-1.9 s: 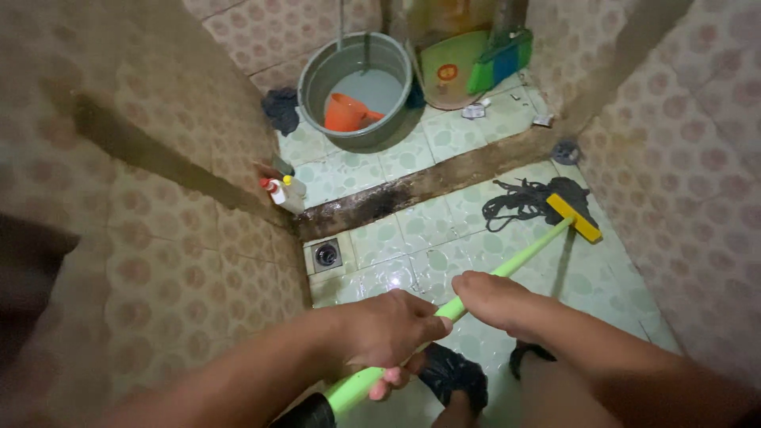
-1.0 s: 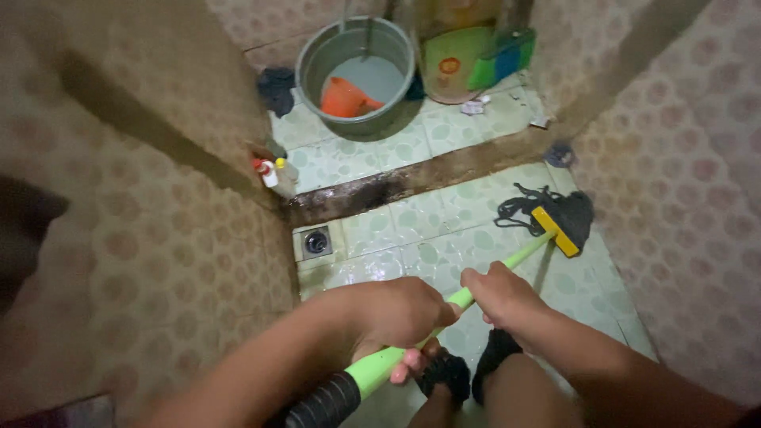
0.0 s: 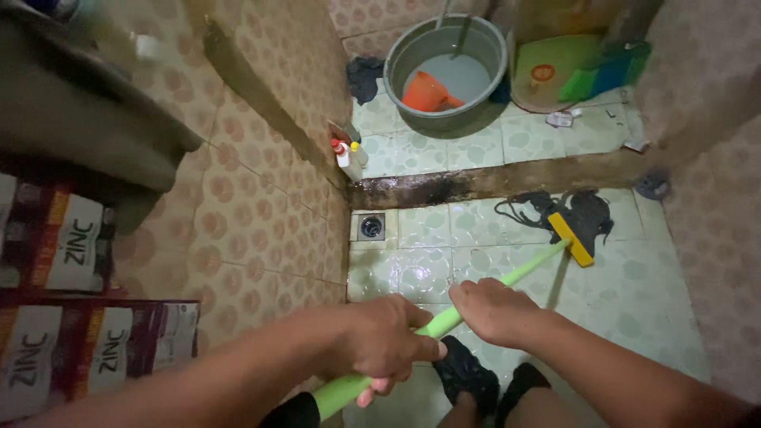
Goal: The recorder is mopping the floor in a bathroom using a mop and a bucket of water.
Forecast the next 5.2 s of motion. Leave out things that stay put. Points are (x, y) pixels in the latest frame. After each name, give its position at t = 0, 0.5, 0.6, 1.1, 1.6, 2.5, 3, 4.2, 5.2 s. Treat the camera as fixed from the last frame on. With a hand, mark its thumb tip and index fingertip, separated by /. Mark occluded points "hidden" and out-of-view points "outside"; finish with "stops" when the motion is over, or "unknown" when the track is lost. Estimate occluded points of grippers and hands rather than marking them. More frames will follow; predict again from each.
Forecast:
mop with green handle and yellow head: (516, 275) (571, 301) (583, 309) (594, 314) (518, 275) (484, 246) (462, 234) (530, 210) (656, 221)
left hand: (441, 354)/(428, 357) (494, 368)/(469, 378) (504, 377)/(468, 386) (511, 372)/(479, 383) (461, 357)/(432, 382) (441, 384)/(438, 407) (447, 373)/(441, 396) (582, 270)/(585, 277) (609, 235)/(598, 224)
right hand: (465, 306)/(472, 309) (511, 312)/(516, 320) (522, 324)/(523, 326) (533, 312)/(548, 332) (476, 279)/(484, 267) (443, 263)/(446, 268) (422, 247)/(431, 255) (522, 220)/(516, 236) (720, 261)/(715, 279)

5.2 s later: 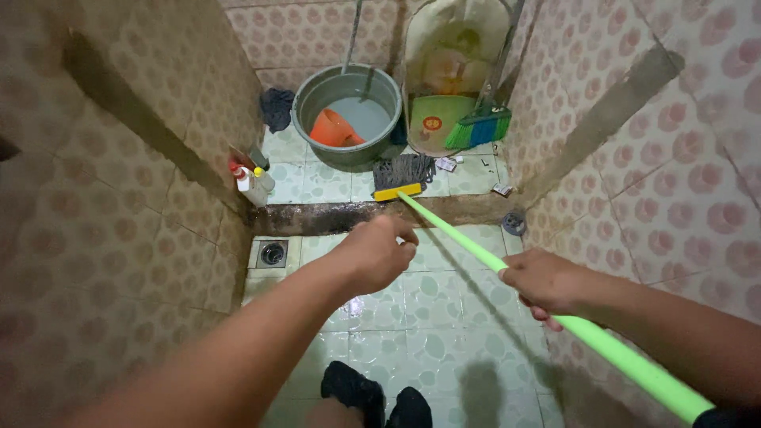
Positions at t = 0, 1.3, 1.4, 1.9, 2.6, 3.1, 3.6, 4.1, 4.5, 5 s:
mop with green handle and yellow head: (466, 243) (338, 206) (345, 205) (390, 189) (484, 181) (413, 165) (371, 156) (415, 171) (491, 178) (582, 197)
left hand: (411, 250)/(411, 242) (315, 213)/(325, 204) (322, 218)/(337, 200) (414, 217)/(395, 191) (517, 220)/(513, 210) (441, 197)/(441, 186) (400, 186)/(400, 166) (442, 207)/(436, 186) (522, 219)/(514, 202) (596, 252)/(598, 239)
right hand: (504, 275)/(503, 291) (350, 213)/(347, 218) (349, 214)/(352, 219) (412, 198)/(400, 201) (527, 207)/(534, 225) (444, 186)/(456, 200) (394, 176)/(402, 189) (443, 185)/(452, 199) (524, 196)/(532, 210) (636, 225)/(645, 243)

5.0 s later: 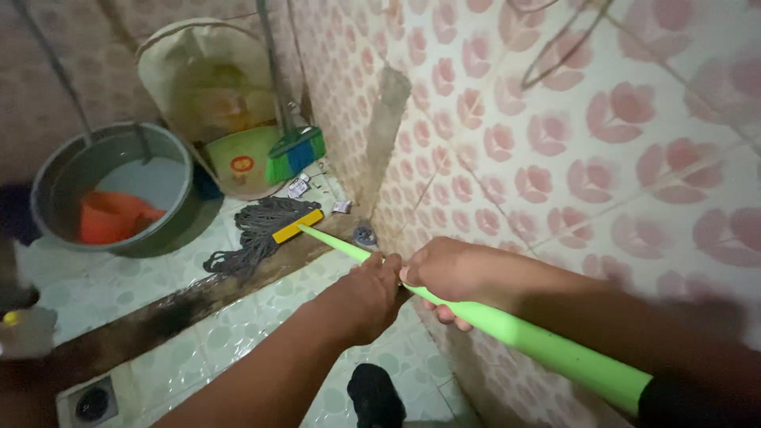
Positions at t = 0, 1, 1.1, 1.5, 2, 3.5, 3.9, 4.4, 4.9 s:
mop with green handle and yellow head: (359, 254) (314, 256) (310, 257) (276, 272) (331, 263) (314, 258) (269, 270) (140, 329) (205, 289)
left hand: (396, 298)/(398, 279) (356, 299)/(352, 276) (352, 300)/(350, 282) (323, 308)/(311, 292) (364, 298)/(364, 278) (358, 306)/(356, 286) (320, 310)/(313, 294) (201, 357)/(195, 341) (244, 326)/(246, 299)
right hand: (402, 277)/(415, 294) (350, 288)/(363, 298) (344, 288)/(356, 297) (314, 301)/(331, 303) (370, 287)/(376, 294) (364, 303)/(384, 308) (320, 311)/(334, 318) (198, 355)/(214, 355) (246, 312)/(256, 313)

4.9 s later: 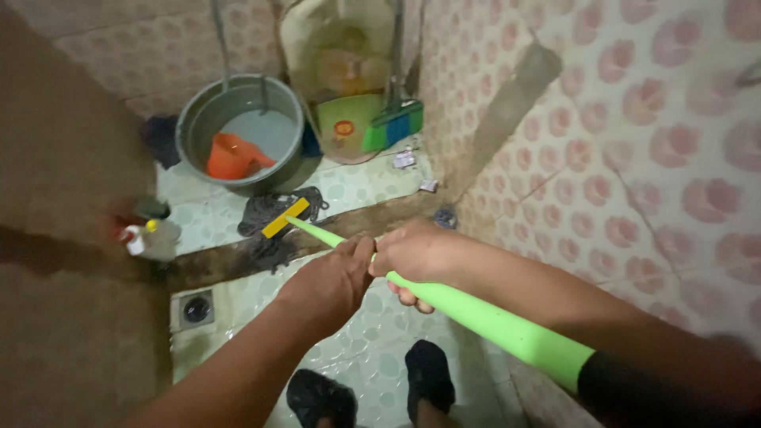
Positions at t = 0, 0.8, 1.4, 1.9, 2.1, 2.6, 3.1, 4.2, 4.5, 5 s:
mop with green handle and yellow head: (334, 240) (387, 232) (234, 257) (229, 252) (270, 233) (419, 218) (504, 232) (253, 337) (233, 351) (259, 349)
left hand: (358, 282)/(363, 257) (427, 280)/(429, 256) (277, 284)/(275, 278) (266, 285)/(270, 267) (302, 269)/(305, 247) (444, 256)/(447, 238) (546, 280)/(543, 262) (298, 366)/(298, 342) (284, 393)/(280, 355) (321, 402)/(323, 378)
right hand: (372, 270)/(381, 274) (440, 278)/(445, 284) (276, 288)/(288, 288) (265, 270)/(272, 272) (306, 253)/(310, 258) (468, 243)/(484, 257) (561, 269)/(580, 286) (303, 380)/(315, 383) (283, 383)/(297, 390) (315, 381)/(324, 388)

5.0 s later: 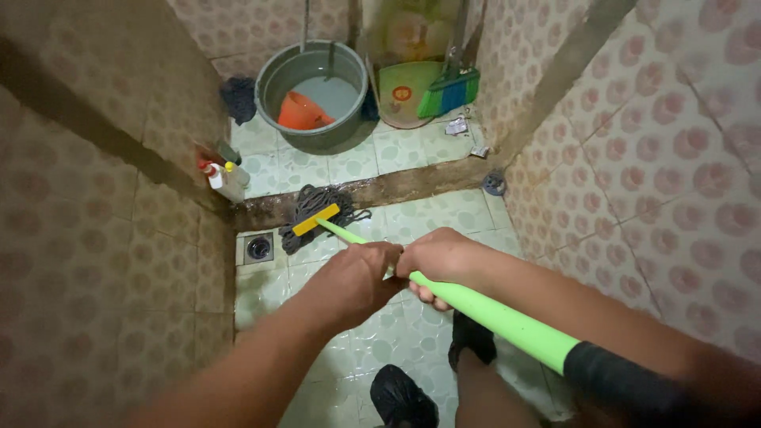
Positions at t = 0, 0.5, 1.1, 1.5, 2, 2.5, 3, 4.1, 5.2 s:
mop with green handle and yellow head: (356, 240) (437, 240) (569, 230) (561, 235) (491, 256) (391, 322) (322, 318) (450, 248) (375, 261)
left hand: (407, 288)/(407, 272) (484, 294)/(477, 279) (610, 294)/(601, 276) (599, 295)/(583, 269) (547, 343)/(528, 307) (408, 356)/(392, 320) (344, 344)/(331, 315) (511, 298)/(495, 273) (419, 292)/(404, 262)
right hand: (401, 272)/(408, 279) (479, 276)/(481, 283) (607, 277)/(596, 277) (600, 288)/(613, 295) (542, 330)/(551, 341) (399, 349)/(413, 350) (332, 335)/(346, 341) (505, 293)/(518, 298) (423, 290)/(437, 287)

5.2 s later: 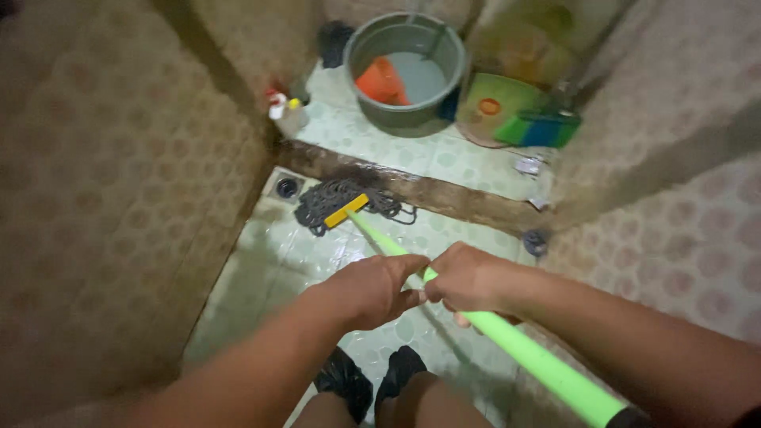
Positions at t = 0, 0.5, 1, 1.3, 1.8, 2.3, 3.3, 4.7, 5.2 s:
mop with green handle and yellow head: (396, 251) (370, 237) (423, 274) (438, 279) (428, 277) (380, 247) (402, 133) (395, 11) outside
left hand: (425, 300)/(423, 266) (372, 289)/(377, 236) (383, 274)/(397, 228) (396, 266)/(410, 238) (393, 268)/(400, 250) (335, 279)/(341, 259) (380, 175)/(368, 128) (393, 40)/(386, 31) (385, 25)/(370, 15)
right hand: (429, 300)/(444, 305) (390, 263)/(410, 271) (461, 322)/(463, 295) (484, 324)/(488, 333) (474, 312)/(465, 303) (398, 258)/(412, 271) (390, 144)/(390, 121) outside outside

